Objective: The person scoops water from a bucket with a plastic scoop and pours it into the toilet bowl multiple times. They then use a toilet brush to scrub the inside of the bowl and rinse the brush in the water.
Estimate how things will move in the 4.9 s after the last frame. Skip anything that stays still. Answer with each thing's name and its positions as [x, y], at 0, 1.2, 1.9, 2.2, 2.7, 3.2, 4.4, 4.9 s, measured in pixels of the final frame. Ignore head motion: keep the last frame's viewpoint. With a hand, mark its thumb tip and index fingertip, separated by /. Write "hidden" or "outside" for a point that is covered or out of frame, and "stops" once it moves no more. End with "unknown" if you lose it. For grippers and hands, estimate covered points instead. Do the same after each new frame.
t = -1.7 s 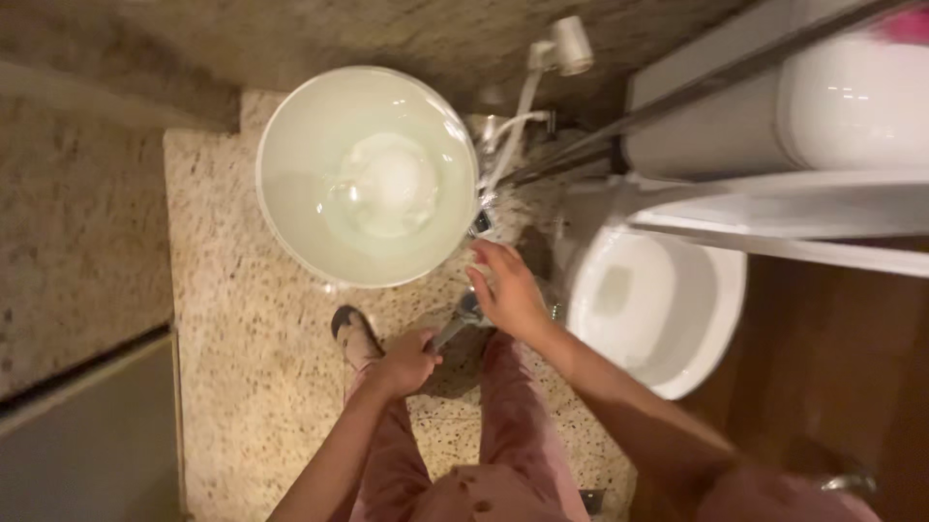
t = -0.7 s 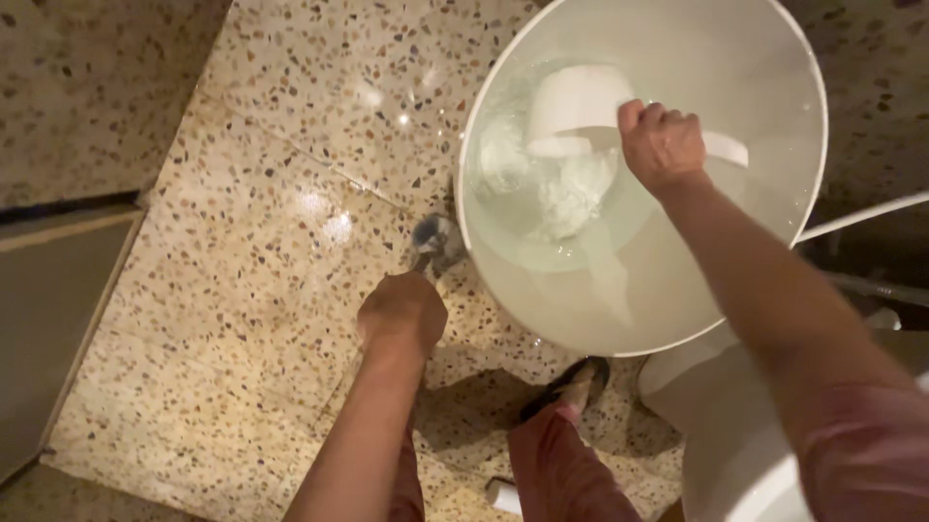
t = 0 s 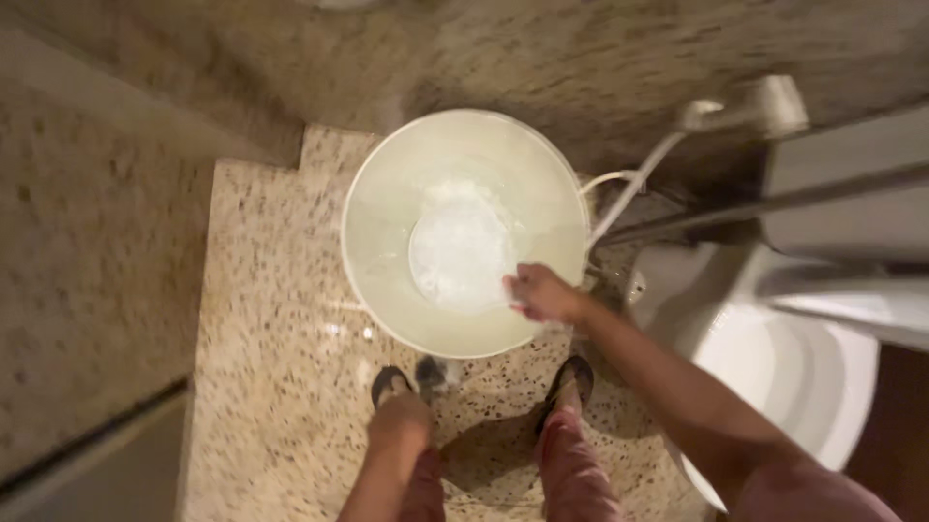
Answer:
white plastic water scoop: [462, 255] outside [538, 305] [451, 208] [442, 274] outside outside outside
grey toilet brush: [430, 378] [657, 366] [528, 393] [426, 381] [428, 375] hidden outside [858, 333]
left hand: [417, 408]/[420, 383] [622, 385]/[605, 384] [519, 416]/[516, 402] [394, 432]/[397, 429] [405, 422]/[411, 404] [624, 458]/[616, 449] outside/[926, 424] [862, 342]/[853, 339]
right hand: [504, 280]/[509, 298] [820, 409]/[805, 398] [546, 343]/[540, 310] [472, 248]/[481, 231] [472, 322]/[467, 331] outside outside [878, 519]/[877, 504]

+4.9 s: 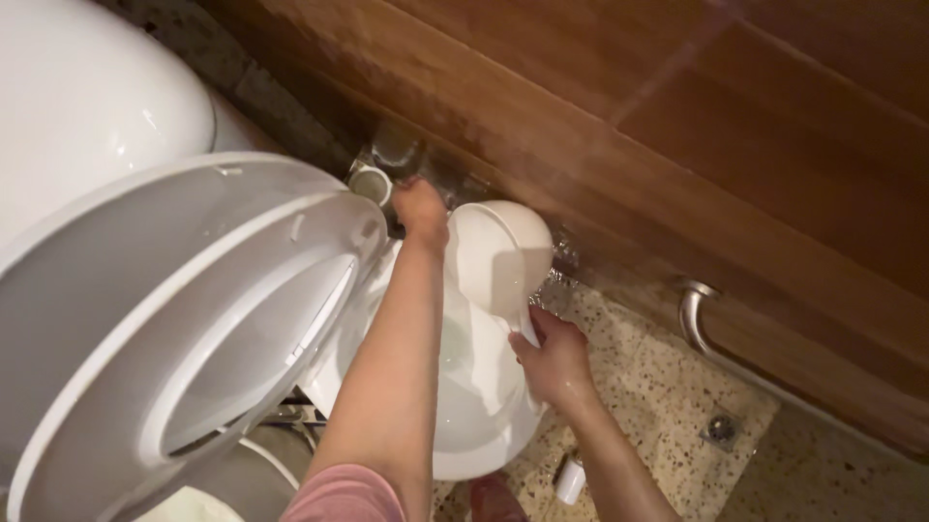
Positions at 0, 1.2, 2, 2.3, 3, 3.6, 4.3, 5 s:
white plastic water scoop: [499, 261] [455, 425] [254, 453] outside outside [486, 292] [423, 437] [301, 475]
left hand: [417, 180]/[423, 176] [371, 422]/[371, 403] outside outside outside/[267, 496] [424, 271]/[420, 265] [303, 486]/[296, 481] outside
right hand: [514, 336]/[518, 308] [493, 506]/[487, 488] [296, 472]/[294, 456] [302, 516]/[315, 508] outside [481, 403]/[491, 345] [451, 518]/[458, 497] [351, 490]/[343, 483]

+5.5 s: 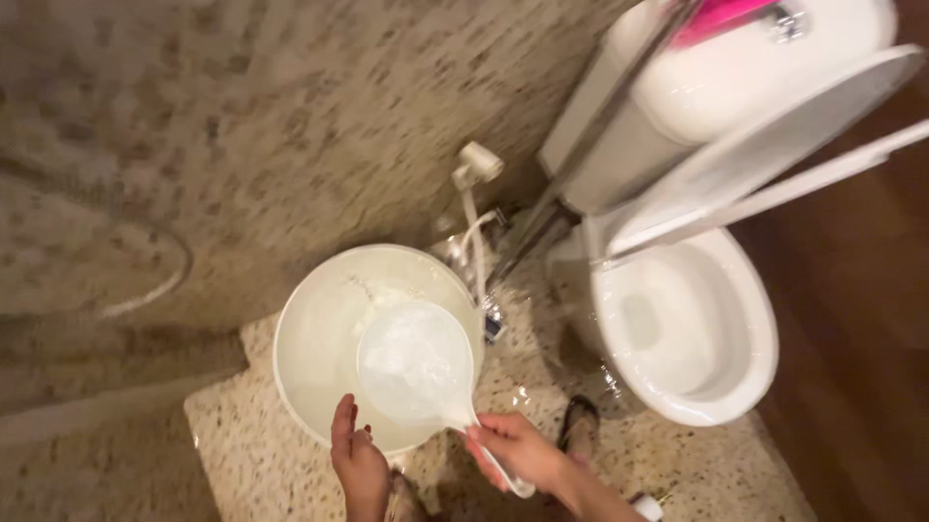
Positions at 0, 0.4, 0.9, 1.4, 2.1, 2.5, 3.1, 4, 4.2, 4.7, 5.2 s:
white plastic water scoop: [418, 364] [864, 361] outside outside outside outside outside [743, 375] [489, 354] [394, 352] [386, 406]
white toilet seat: [769, 196] [769, 196] [829, 193] [783, 179] [813, 280] [773, 323] [766, 341] [715, 316] stops
left hand: [363, 429]/[352, 395] [759, 268]/[754, 203] [768, 194]/[760, 182] [691, 224]/[678, 218] [700, 319]/[703, 305] [707, 381]/[722, 351] [680, 391]/[727, 365] [552, 408]/[551, 402] [488, 444]/[470, 444] [361, 435]/[348, 433] [353, 481]/[338, 463]
right hand: [474, 427]/[476, 448] outside outside outside outside outside outside [745, 474]/[748, 445] [557, 421]/[551, 397] [420, 370]/[423, 361] [460, 447]/[461, 460]

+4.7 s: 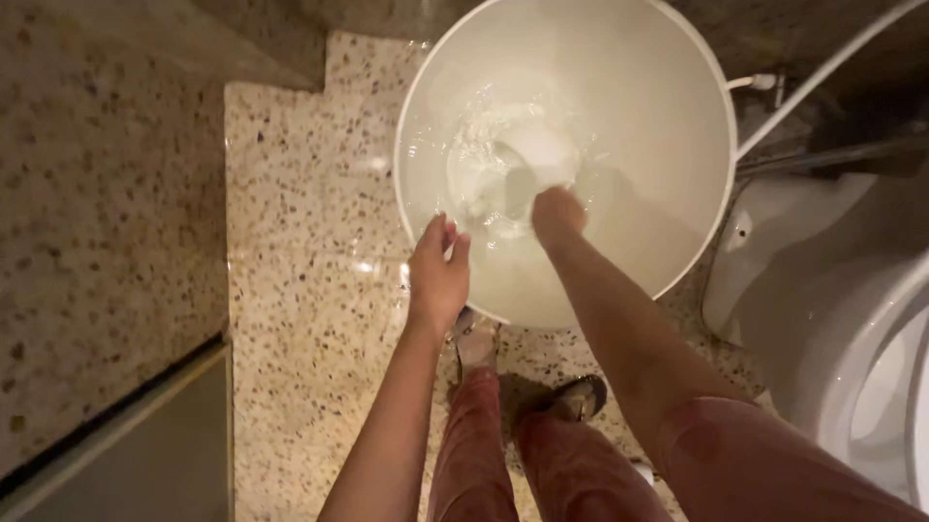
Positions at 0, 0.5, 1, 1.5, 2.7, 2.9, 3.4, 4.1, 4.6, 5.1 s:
white plastic water scoop: [531, 160] [567, 240] hidden hidden hidden hidden outside [763, 299] [624, 143] [587, 189]
left hand: [467, 236]/[451, 221] [450, 297]/[441, 258] outside outside outside outside outside [610, 308]/[582, 216] [555, 232]/[532, 177] [487, 264]/[491, 246]
right hand: [546, 203]/[556, 195] [643, 378]/[619, 385] unknown

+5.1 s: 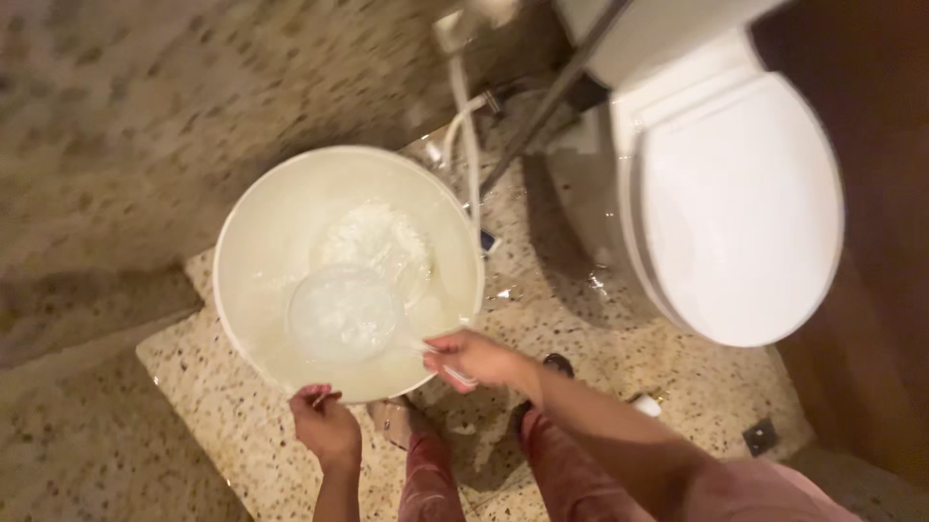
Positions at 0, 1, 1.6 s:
white plastic water scoop: [350, 315] outside [620, 276]
left hand: [329, 399]/[323, 386] [706, 146]/[700, 108] [594, 252]/[580, 275]
right hand: [431, 358]/[425, 362] [874, 284]/[902, 254] [649, 393]/[649, 362]

